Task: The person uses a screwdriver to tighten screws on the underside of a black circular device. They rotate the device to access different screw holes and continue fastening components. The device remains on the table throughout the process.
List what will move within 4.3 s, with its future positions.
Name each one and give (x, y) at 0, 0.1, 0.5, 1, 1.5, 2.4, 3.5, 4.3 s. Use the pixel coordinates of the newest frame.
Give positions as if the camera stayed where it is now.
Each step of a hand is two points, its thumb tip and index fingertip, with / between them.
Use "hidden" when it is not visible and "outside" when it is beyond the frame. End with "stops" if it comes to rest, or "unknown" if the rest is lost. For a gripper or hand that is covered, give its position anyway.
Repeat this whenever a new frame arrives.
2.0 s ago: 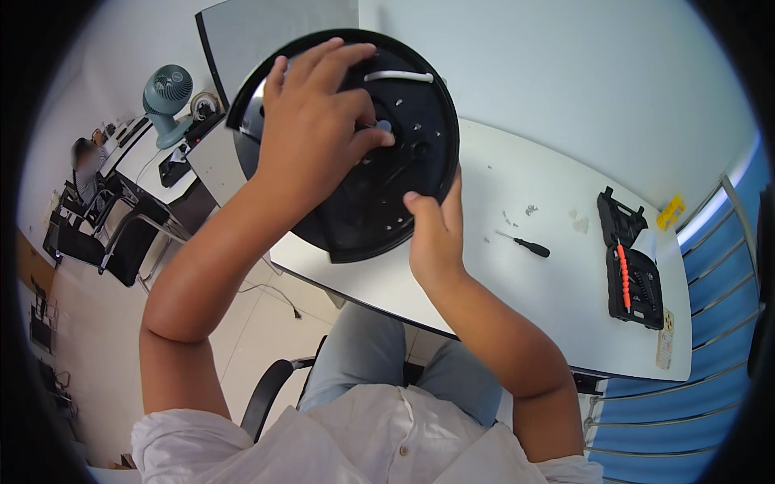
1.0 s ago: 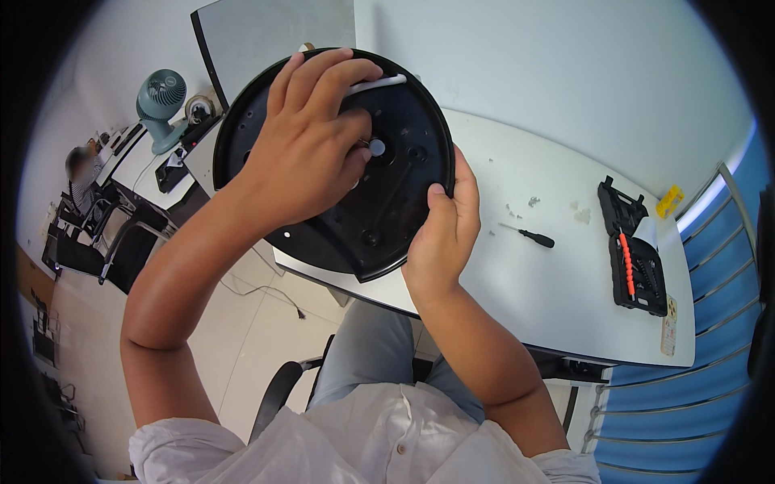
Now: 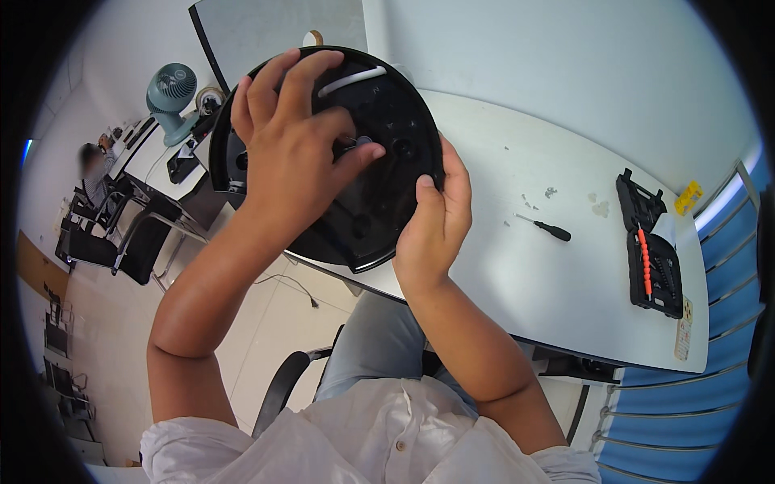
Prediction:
round appliance with black base and white body: (327, 157) (326, 157) (328, 157) (328, 156) (329, 161) (329, 164) (348, 165) (348, 164)
left hand: (364, 151)/(335, 142) (359, 147)/(333, 138) (349, 148)/(332, 140) (353, 147)/(334, 137) (354, 153)/(335, 137) (357, 161)/(338, 144) (371, 157)/(364, 143) (370, 161)/(364, 149)
right hand: (420, 181)/(431, 135) (421, 179)/(432, 133) (424, 181)/(435, 134) (430, 180)/(439, 136) (420, 169)/(424, 139) (427, 171)/(426, 143) (447, 174)/(448, 150) (447, 177)/(444, 153)

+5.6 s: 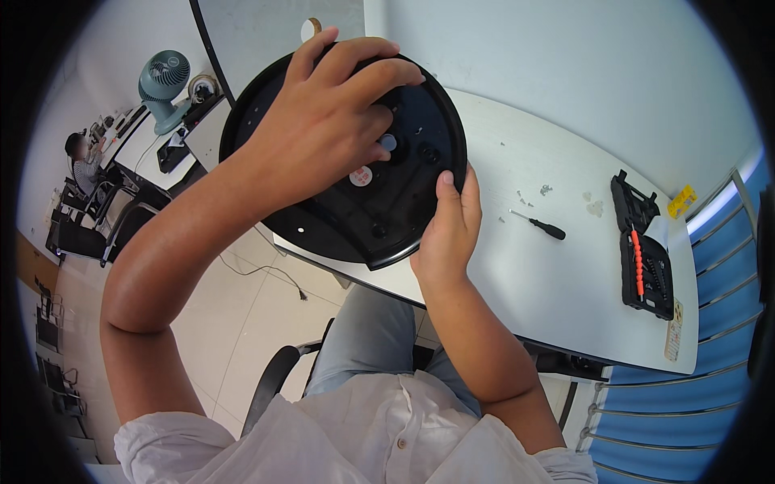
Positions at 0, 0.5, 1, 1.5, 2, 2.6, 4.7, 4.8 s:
round appliance with black base and white body: (344, 155) (344, 156) (347, 153) (344, 148) (340, 148) (342, 146) (358, 146) (358, 145)
left hand: (363, 152)/(359, 138) (364, 151)/(360, 135) (368, 145)/(362, 133) (359, 143)/(354, 127) (358, 147)/(351, 131) (362, 142)/(355, 126) (391, 145)/(385, 130) (394, 144)/(387, 130)
right hand: (445, 170)/(441, 146) (445, 172)/(442, 145) (444, 166)/(449, 142) (433, 164)/(443, 140) (437, 162)/(444, 140) (436, 163)/(441, 137) (416, 151)/(417, 138) (413, 145)/(418, 145)

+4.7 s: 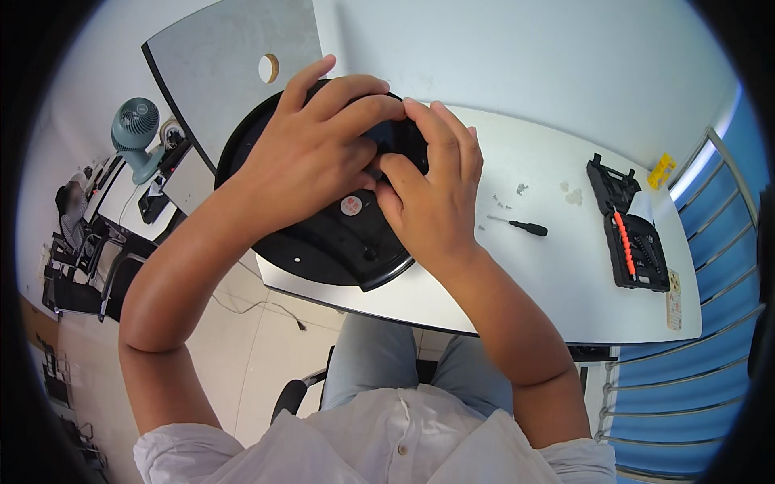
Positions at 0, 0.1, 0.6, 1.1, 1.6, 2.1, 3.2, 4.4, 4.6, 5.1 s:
round appliance with black base and white body: (327, 184) (327, 183) (323, 173) (316, 174) (348, 155) (342, 156) (353, 130) (367, 145) (358, 150) (346, 146)
left hand: (358, 178)/(350, 165) (361, 177)/(352, 164) (298, 147)/(271, 116) (319, 247)/(312, 216) (331, 198)/(319, 178) (322, 199)/(315, 182) (371, 194)/(403, 175) (390, 214)/(396, 203) (391, 248)/(402, 238) (366, 184)/(357, 156)
right hand: (384, 178)/(383, 167) (381, 174)/(385, 174) (375, 158)/(367, 144) (369, 159)/(362, 145) (393, 158)/(392, 143) (385, 162)/(380, 143) (383, 156)/(387, 138) (390, 177)/(397, 159) (387, 179)/(392, 160) (380, 170)/(384, 152)

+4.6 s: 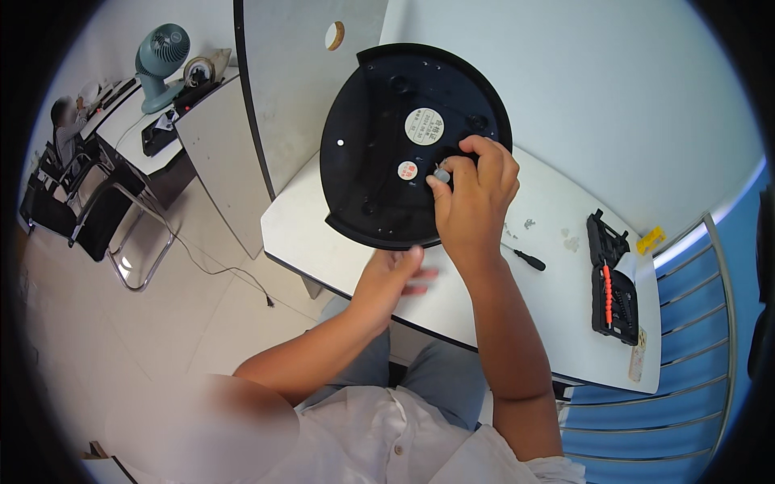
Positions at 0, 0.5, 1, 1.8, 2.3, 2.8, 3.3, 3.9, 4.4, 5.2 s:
round appliance with black base and white body: (415, 146) (407, 139) (411, 140) (370, 155) (343, 169) (344, 166) (342, 166) (343, 166) (339, 162) (353, 142)
black-handled screwdriver: (526, 258) (526, 258) (526, 258) (526, 258) (526, 258) (526, 258) (526, 258) (526, 258) (526, 258) (495, 244)
left hand: (419, 248)/(424, 241) (413, 181)/(418, 152) (420, 174)/(428, 154) (405, 175)/(398, 150) (377, 180)/(370, 164) (377, 172)/(361, 163) (376, 172)/(360, 163) (375, 171)/(363, 159) (353, 162)/(346, 152) (379, 147)/(370, 129)
right hand: (433, 182)/(447, 167) (429, 172)/(442, 156) (435, 171)/(443, 161) (416, 156)/(420, 152) (402, 149)/(400, 134) (405, 185)/(430, 156) (406, 182)/(431, 154) (404, 182)/(432, 151) (515, 231)/(522, 214) (488, 251)/(491, 244)

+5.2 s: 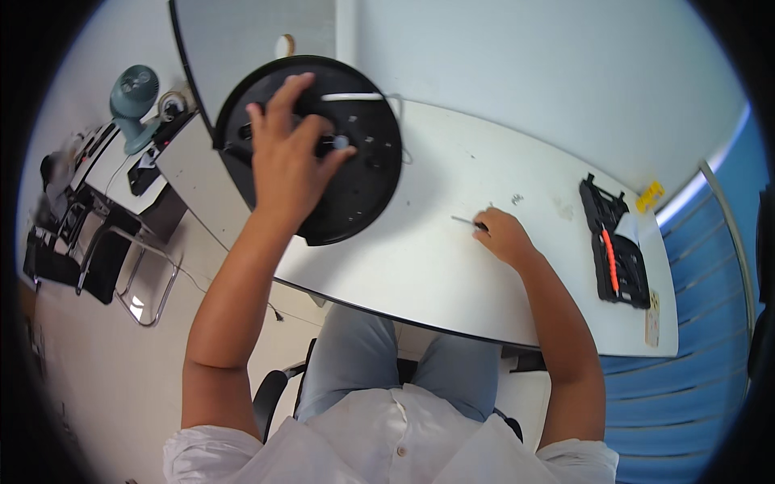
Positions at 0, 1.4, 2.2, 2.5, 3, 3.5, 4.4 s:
round appliance with black base and white body: (309, 149) (298, 147) (327, 132) stops
black-handled screwdriver: (480, 225) (403, 201) (403, 101) (415, 110) (417, 114) (419, 116) (424, 115)
small silver screw: hidden (400, 189) (408, 117) (412, 125) stops
left hand: (337, 149)/(322, 133) (334, 148)/(307, 128) (368, 133)/(342, 118) (372, 131)/(350, 117) stops
right hand: (476, 233)/(478, 226) (389, 195)/(397, 179) (413, 130)/(412, 114) (418, 135)/(416, 121) stops

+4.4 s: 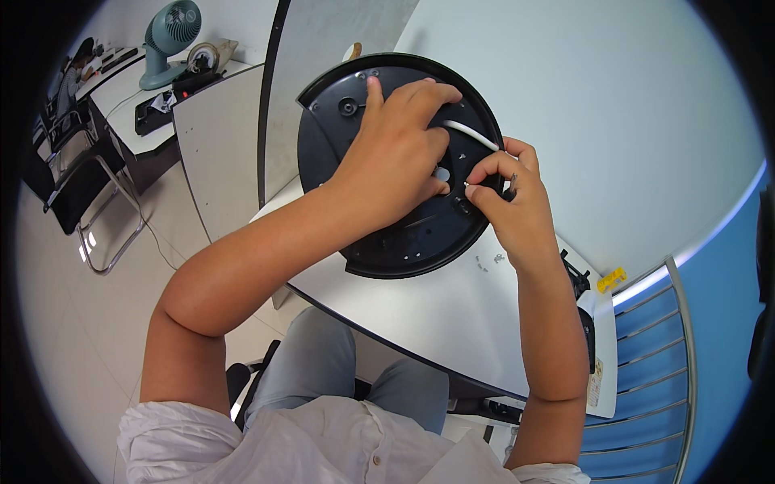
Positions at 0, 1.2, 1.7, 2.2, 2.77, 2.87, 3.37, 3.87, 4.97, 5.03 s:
black-handled screwdriver: (510, 194) (570, 202) (529, 226) (507, 214) (503, 211) (503, 210) (502, 211) (500, 198) (514, 181) (513, 180)
right hand: (471, 192)/(476, 185) (542, 212)/(543, 182) (548, 256)/(542, 217) (520, 246)/(516, 216) (520, 241)/(515, 214) (521, 243)/(516, 216) (520, 243)/(514, 216) (521, 230)/(518, 214) (538, 193)/(543, 185) (531, 194)/(539, 185)

